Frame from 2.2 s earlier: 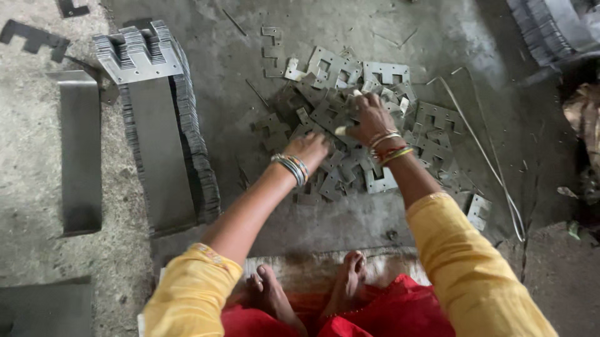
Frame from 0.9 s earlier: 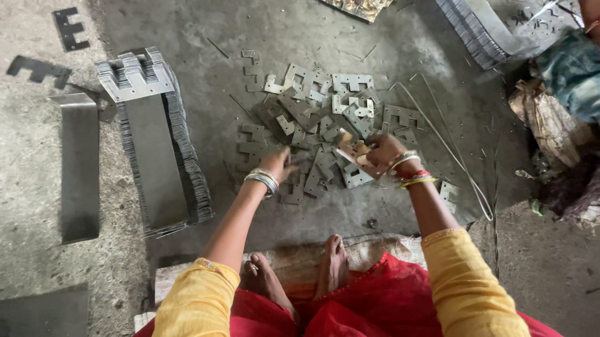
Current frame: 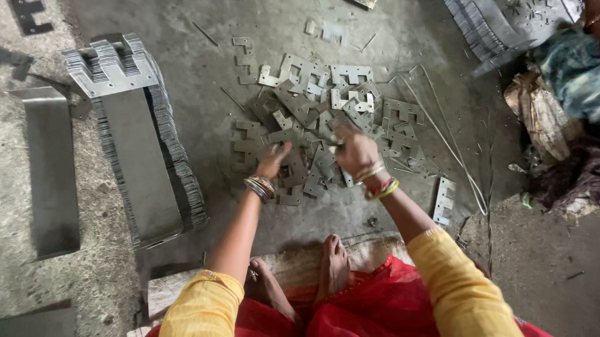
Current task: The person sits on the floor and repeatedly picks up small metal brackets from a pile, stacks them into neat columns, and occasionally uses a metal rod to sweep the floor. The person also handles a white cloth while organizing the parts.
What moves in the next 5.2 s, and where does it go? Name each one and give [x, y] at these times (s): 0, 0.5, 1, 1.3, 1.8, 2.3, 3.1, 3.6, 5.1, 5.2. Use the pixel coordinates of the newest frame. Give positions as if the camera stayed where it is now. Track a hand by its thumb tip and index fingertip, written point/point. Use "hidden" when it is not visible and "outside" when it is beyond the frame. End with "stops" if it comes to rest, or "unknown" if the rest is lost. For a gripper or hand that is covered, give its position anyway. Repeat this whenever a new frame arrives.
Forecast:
stack of E-shaped metal plates: [292, 167] [296, 154] [289, 158] [288, 157] [284, 161] [288, 156] [289, 164] [298, 170] [309, 174] [310, 175]
dark E-shaped metal plate: hidden hidden hidden hidden [329, 126] [325, 138] hidden hidden hidden hidden
grey E-shaped metal plate: hidden hidden hidden hidden hidden hidden hidden [402, 146] [391, 161] [389, 157]
left hand: [287, 146]/[278, 143] [289, 157]/[285, 147] [277, 145]/[292, 146] [259, 139]/[294, 143] [257, 140]/[285, 142] [288, 153]/[283, 144] [266, 138]/[286, 141] [272, 145]/[281, 164] [303, 158]/[306, 158] [307, 161]/[310, 158]
right hand: [338, 150]/[338, 138] [366, 133]/[370, 122] [343, 139]/[343, 132] [354, 125]/[347, 106] [336, 127]/[337, 120] [332, 141]/[335, 128] [348, 146]/[345, 130] [382, 167]/[374, 151] [399, 159]/[403, 144] [395, 149]/[395, 139]

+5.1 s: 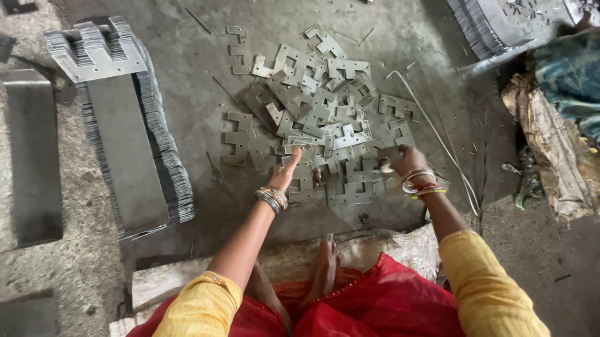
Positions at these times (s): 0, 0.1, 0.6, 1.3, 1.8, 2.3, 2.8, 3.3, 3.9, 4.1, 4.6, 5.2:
stack of E-shaped metal plates: [301, 170] [302, 171] [298, 169] [296, 172] [286, 167] [279, 165] [282, 163] [271, 157] stops
grey E-shaped metal plate: [382, 161] [381, 157] [297, 160] hidden hidden hidden hidden hidden hidden hidden hidden hidden
left hand: [297, 154]/[299, 153] [300, 157]/[303, 154] [284, 143]/[286, 144] [269, 143]/[273, 144] [256, 138]/[261, 138] [251, 136]/[255, 135] [261, 132]/[280, 136] [241, 131]/[267, 131] [233, 134]/[250, 129] [243, 132]/[259, 129] [237, 131]/[265, 133] [239, 130]/[268, 132]
right hand: [391, 159]/[395, 145] [388, 150]/[388, 139] [375, 175]/[366, 159] [336, 180]/[342, 166] [353, 201]/[347, 191] [358, 214]/[350, 201] [319, 173]/[325, 161] [296, 115]/[295, 94] [305, 131]/[307, 109] [318, 132]/[319, 127] [322, 124]/[346, 116] [302, 128]/[297, 114]

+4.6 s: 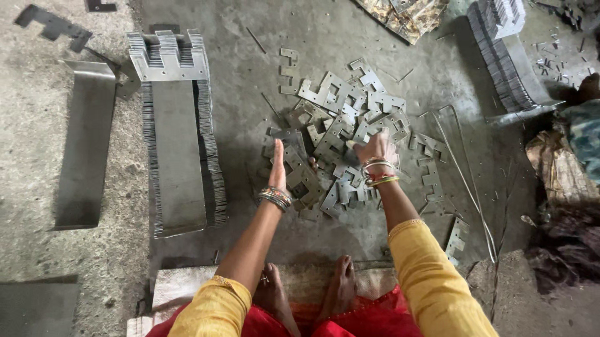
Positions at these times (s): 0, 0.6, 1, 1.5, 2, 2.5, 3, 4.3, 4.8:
stack of E-shaped metal plates: [299, 170] [298, 170] [295, 172] [300, 170] [295, 172] [297, 164] [302, 175] [313, 184] [308, 180]
shiny E-shaped metal plate: hidden hidden hidden hidden hidden hidden hidden [354, 192] [338, 179]
left hand: [275, 142]/[298, 148] [278, 142]/[301, 147] [277, 142]/[298, 145] [291, 149]/[294, 145] [269, 142]/[287, 143] [272, 143]/[288, 143] [282, 150]/[286, 141] [315, 166]/[324, 166] [303, 159]/[312, 157]
right hand: [353, 146]/[376, 142] [338, 148]/[335, 135] [351, 136]/[334, 127] [347, 164]/[350, 152] [346, 162]/[364, 153] [346, 157]/[353, 152] [351, 175]/[355, 161] [367, 196]/[362, 177] [365, 172]/[361, 167]

